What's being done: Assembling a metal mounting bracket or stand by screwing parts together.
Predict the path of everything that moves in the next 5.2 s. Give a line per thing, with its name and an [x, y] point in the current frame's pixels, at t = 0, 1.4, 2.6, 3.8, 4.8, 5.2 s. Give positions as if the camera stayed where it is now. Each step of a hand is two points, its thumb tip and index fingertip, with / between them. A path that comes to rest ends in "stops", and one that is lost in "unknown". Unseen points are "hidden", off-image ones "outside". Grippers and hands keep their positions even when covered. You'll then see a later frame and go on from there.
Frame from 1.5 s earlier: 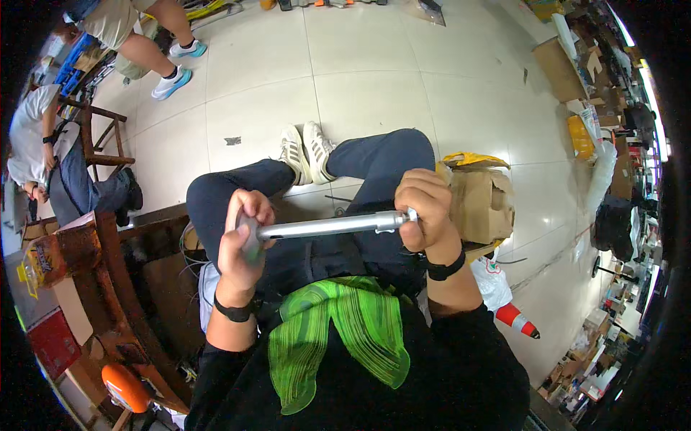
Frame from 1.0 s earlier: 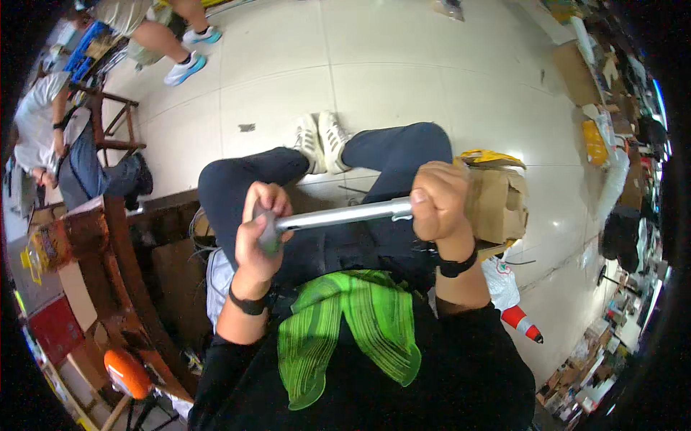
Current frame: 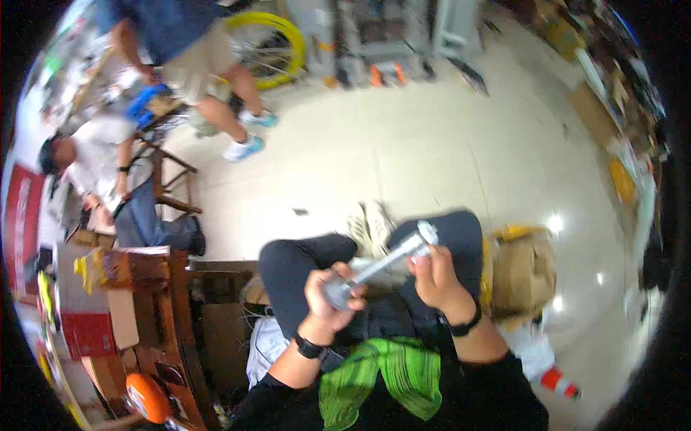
silver metal mounting bracket with round base: [380, 265] [399, 229] [431, 263] [436, 269] [435, 257] [427, 259]
left hand: [327, 271]/[341, 275] [388, 289]/[384, 269] [394, 283]/[386, 266] [397, 281]/[388, 271] [405, 277]/[396, 267] [403, 286]/[396, 275]
right hand: [413, 259]/[412, 258] [389, 280]/[389, 267] [472, 224]/[471, 255] [479, 228]/[478, 259] [469, 219]/[470, 245] [439, 231]/[440, 256]

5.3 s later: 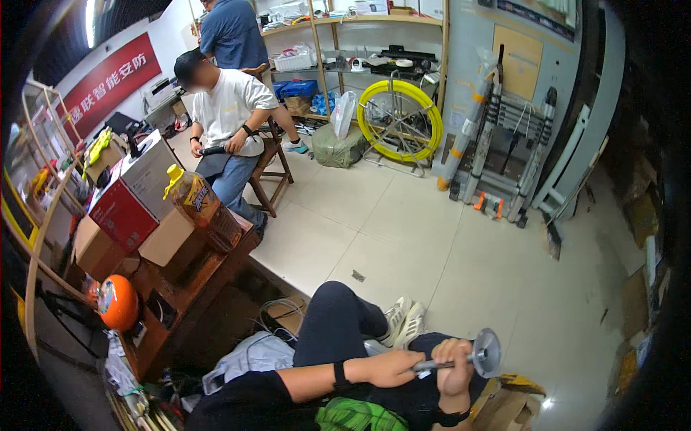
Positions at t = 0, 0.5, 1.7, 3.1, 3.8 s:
silver metal mounting bracket with round base: [445, 362] [447, 367] [441, 331] [424, 319] [429, 315]
left hand: [415, 375]/[418, 366] [427, 374]/[418, 377] [422, 353]/[424, 364] [419, 343]/[421, 344] [421, 343]/[421, 340]
right hand: [462, 345]/[453, 359] [475, 349]/[463, 362] [430, 356]/[441, 340] [412, 355]/[421, 361] [424, 345]/[428, 351]

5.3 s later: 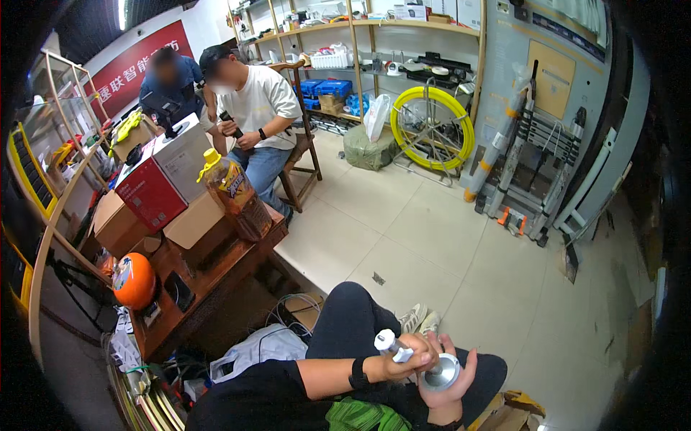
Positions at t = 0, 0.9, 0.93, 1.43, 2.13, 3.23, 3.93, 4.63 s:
silver metal mounting bracket with round base: [416, 358] [428, 357] [429, 355] [427, 355] [436, 369] [438, 356] [442, 370] [412, 371]
left hand: [429, 354]/[408, 362] [393, 303]/[386, 339] [392, 302]/[386, 337] [404, 313]/[390, 340] [401, 347]/[397, 373] [349, 292]/[404, 280] [347, 287]/[399, 271] [352, 291]/[404, 274]
right hand: [476, 349]/[442, 337] [449, 410]/[467, 359] [447, 409]/[465, 358] [483, 358]/[452, 333] [473, 381]/[463, 353] [482, 362]/[472, 372] [480, 367]/[470, 378] [468, 362]/[460, 377]

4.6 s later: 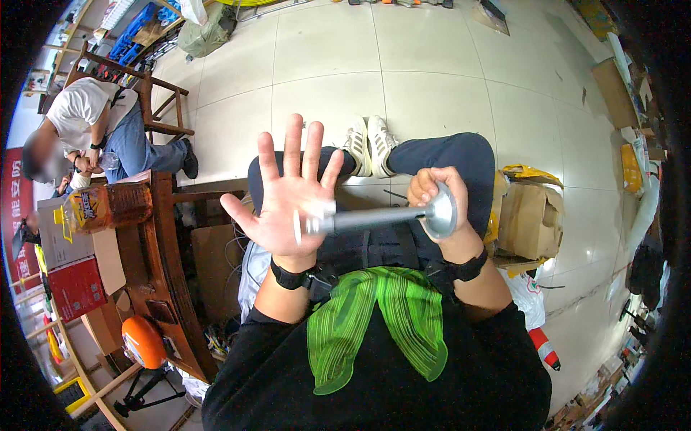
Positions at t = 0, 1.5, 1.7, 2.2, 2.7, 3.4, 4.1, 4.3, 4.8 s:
silver metal mounting bracket with round base: [376, 218] [378, 192] [379, 193] [402, 198] [532, 213] [497, 191] hidden hidden hidden
left hand: [219, 199]/[259, 128] [218, 213]/[274, 131] [222, 225]/[274, 138] [273, 179]/[304, 137] [340, 177]/[348, 154] [341, 181]/[349, 160] [356, 183]/[359, 162] [376, 173]/[378, 154] [331, 179]/[330, 159]
right hand: [437, 170]/[439, 195] [454, 159]/[447, 186] [451, 160]/[446, 188] [458, 172]/[451, 200] [557, 201]/[546, 216] [499, 203]/[503, 201] [501, 210]/[510, 202] [499, 203]/[508, 200] [504, 176]/[511, 176]

